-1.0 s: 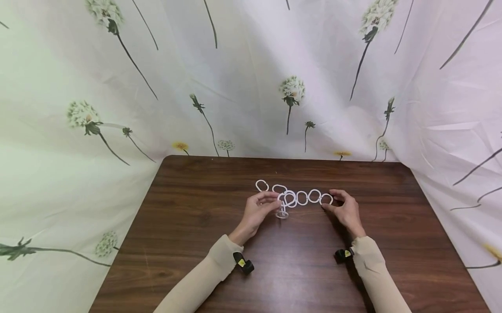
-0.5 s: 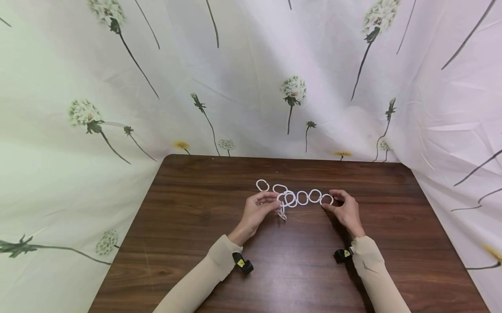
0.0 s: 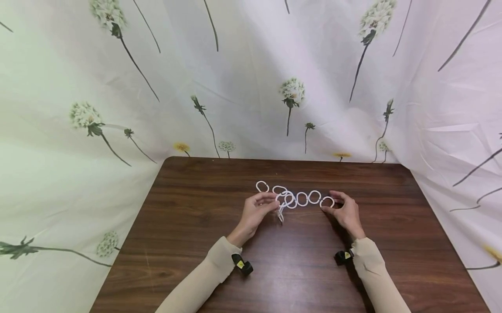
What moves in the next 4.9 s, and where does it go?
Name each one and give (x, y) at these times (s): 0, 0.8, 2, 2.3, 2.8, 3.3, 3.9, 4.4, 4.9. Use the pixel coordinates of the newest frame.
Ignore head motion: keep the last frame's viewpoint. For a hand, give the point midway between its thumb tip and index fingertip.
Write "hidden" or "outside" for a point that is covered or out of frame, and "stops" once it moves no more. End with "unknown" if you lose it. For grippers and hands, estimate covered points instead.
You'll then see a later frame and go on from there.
white plastic oval ring: (327, 203) (328, 204) (327, 205) (324, 200) (320, 195) (314, 194) (308, 195) (302, 198) (298, 198)
right hand: (316, 200) (315, 202) (321, 199) (320, 195) (316, 190) (309, 188) (302, 190) (296, 192) (293, 192)

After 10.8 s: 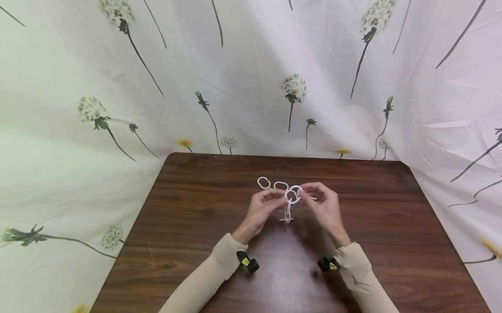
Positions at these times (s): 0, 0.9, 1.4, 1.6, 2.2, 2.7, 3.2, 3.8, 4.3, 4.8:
chain of white plastic rings: (288, 210) (282, 214) (274, 212) (274, 213) (279, 217) (286, 224) (280, 218) stops
white plastic oval ring: (293, 194) (289, 198) (280, 198) (278, 198) (285, 201) (292, 209) (284, 201) (282, 199) stops
left hand: (276, 197) (271, 197) (263, 197) (262, 198) (268, 202) (274, 208) (266, 202) (266, 199) stops
right hand: (290, 190) (289, 194) (303, 190) (307, 188) (314, 186) (313, 186) (308, 184) (309, 186) (313, 187) (315, 193)

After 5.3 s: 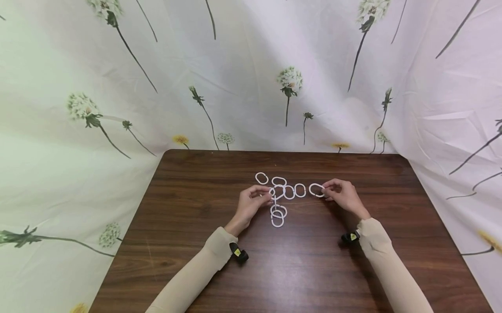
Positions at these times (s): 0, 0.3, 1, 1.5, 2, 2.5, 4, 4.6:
white plastic oval ring: (317, 190) (310, 186) (299, 183) (291, 183) (286, 184) (285, 185) (286, 182) (288, 181)
right hand: (312, 189) (306, 186) (294, 182) (286, 183) (281, 185) stops

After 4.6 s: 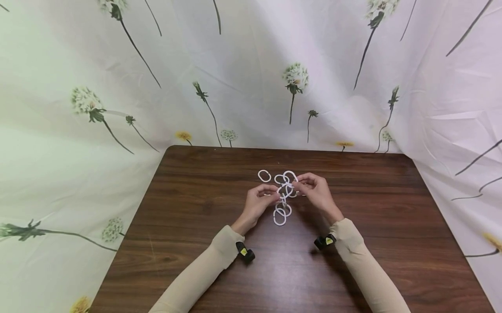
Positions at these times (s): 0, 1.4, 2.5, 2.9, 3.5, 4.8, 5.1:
right hand: (284, 182) (286, 182) (284, 185) (281, 187) (284, 184) (297, 182) (293, 185)

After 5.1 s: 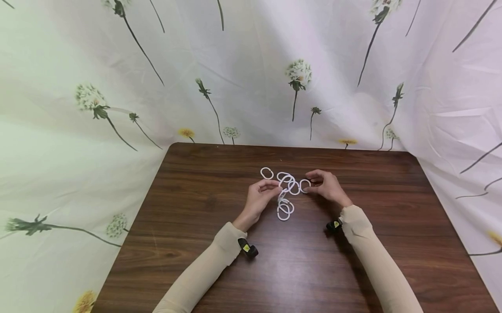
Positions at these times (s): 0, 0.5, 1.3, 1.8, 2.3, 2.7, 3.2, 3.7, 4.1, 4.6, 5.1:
white plastic oval ring: (305, 185) (305, 185) (309, 188) (308, 188) (309, 181) (307, 174) (299, 170) (293, 172) (290, 174) stops
right hand: (295, 182) (294, 183) (298, 185) (301, 183) (303, 178) (302, 171) (295, 169) (290, 170) (286, 172) stops

